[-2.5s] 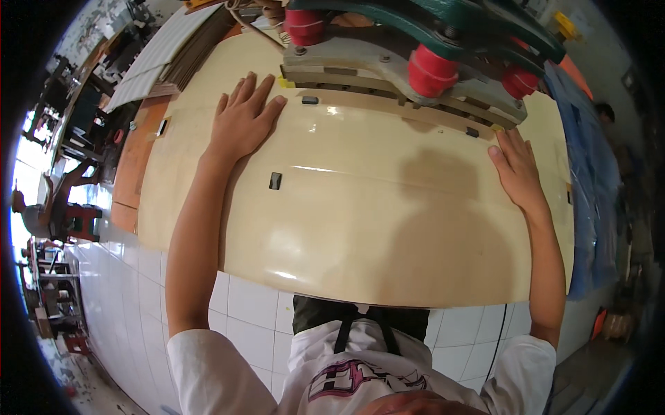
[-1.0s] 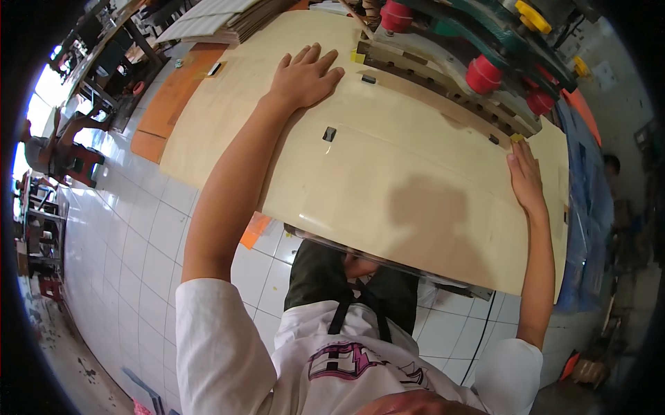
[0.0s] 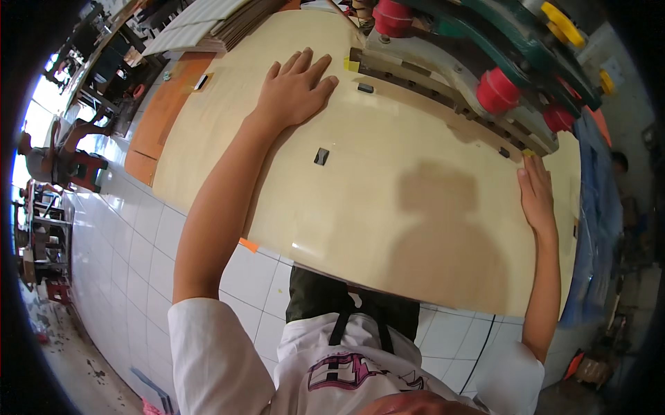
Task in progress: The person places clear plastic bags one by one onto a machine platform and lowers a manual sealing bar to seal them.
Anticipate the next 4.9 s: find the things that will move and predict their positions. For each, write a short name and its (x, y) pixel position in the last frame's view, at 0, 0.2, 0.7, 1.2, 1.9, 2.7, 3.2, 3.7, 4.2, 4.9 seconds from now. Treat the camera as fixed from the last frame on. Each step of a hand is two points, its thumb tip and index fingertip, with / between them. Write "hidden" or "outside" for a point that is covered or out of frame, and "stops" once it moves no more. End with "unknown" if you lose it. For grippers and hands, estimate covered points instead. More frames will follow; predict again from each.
left hand: (330, 81)/(325, 56) (329, 83)/(324, 58) (329, 83)/(323, 58) (327, 83)/(323, 58) (317, 84)/(310, 64) (316, 83)/(309, 62) (319, 81)/(315, 59) (328, 81)/(323, 57) (327, 83)/(323, 58) (325, 86)/(327, 62)

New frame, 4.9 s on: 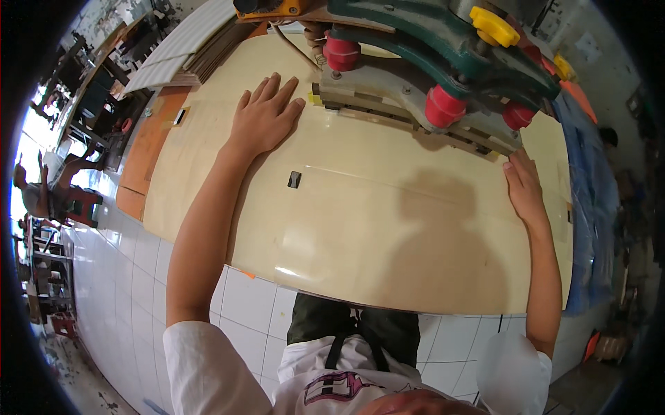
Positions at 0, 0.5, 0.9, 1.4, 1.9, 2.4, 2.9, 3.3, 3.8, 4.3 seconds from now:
clear plastic bag: hidden hidden hidden hidden (594, 224) (594, 228) (586, 228) (588, 225) (610, 234) (599, 264)
right hand: (509, 164)/(509, 147) (509, 164)/(509, 146) (508, 163)/(507, 142) (551, 150)/(556, 132) (600, 247)/(606, 247) (593, 277)/(600, 267) (590, 283)/(594, 276) (604, 265)/(605, 267) (647, 256)/(647, 263) (624, 301)/(630, 297)

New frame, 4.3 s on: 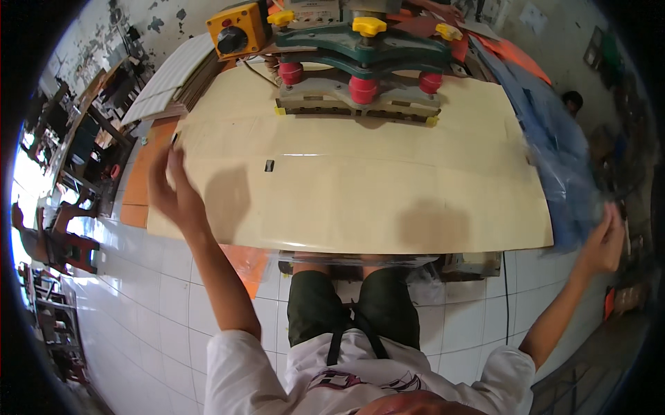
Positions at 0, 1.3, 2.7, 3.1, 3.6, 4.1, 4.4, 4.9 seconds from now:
clear plastic bag: (566, 187) (387, 293) (461, 274) (349, 266) (356, 239) (364, 205) (358, 196) (358, 199)
left hand: (182, 156)/(183, 148) (320, 283)/(312, 258) (333, 414)/(348, 397) (349, 275)/(357, 260) (350, 219)/(357, 181) (337, 179)/(342, 147) (325, 180)/(332, 142) (296, 167)/(304, 143)
right hand: (608, 209)/(613, 204) (476, 285)/(462, 266) (529, 272)/(515, 219) (375, 291)/(363, 255) (357, 302)/(343, 254) (391, 176)/(388, 146) (393, 180)/(387, 144) (416, 180)/(407, 147)

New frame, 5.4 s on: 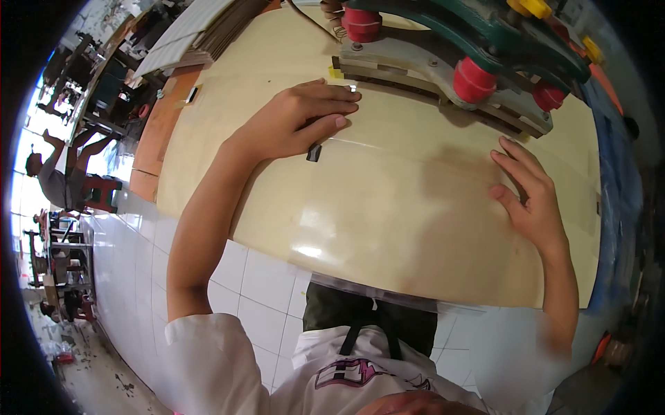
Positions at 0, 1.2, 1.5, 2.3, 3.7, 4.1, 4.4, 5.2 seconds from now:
clear plastic bag: (400, 202) (398, 201) (405, 202) (420, 194) (406, 191) stops
right hand: (493, 192)/(496, 156) (504, 176)/(504, 155) (508, 185)/(507, 159) (498, 194)/(507, 168) (506, 181)/(511, 156) stops

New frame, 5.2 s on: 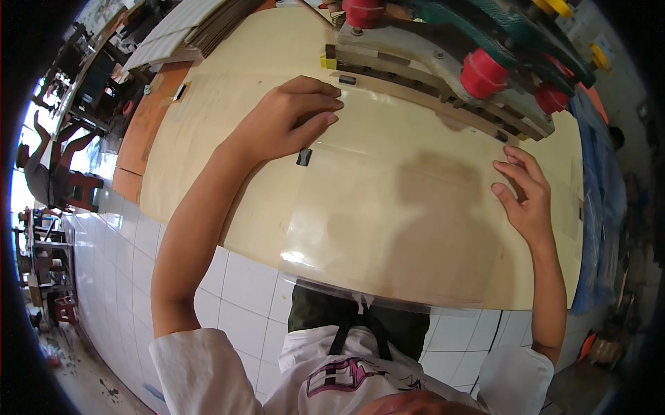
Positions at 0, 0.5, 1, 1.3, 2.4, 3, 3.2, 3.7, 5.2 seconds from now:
clear plastic bag: (395, 197) (396, 197) (398, 195) (410, 198) (406, 200) (406, 197) (406, 197) (406, 197) (399, 197)
left hand: (328, 115)/(335, 105) (331, 118)/(338, 105) (330, 117)/(336, 106) (325, 115)/(334, 105) (324, 117)/(334, 107) (311, 94)/(303, 88) (265, 57)/(262, 56) (259, 53)/(258, 52) (325, 122)/(333, 105)
right hand: (496, 188)/(499, 165) (498, 186)/(499, 164) (498, 187)/(501, 167) (493, 190)/(499, 170) (493, 189)/(500, 170) (509, 181)/(510, 173) (548, 169)/(542, 173) (603, 164)/(588, 165) (506, 190)/(507, 170)

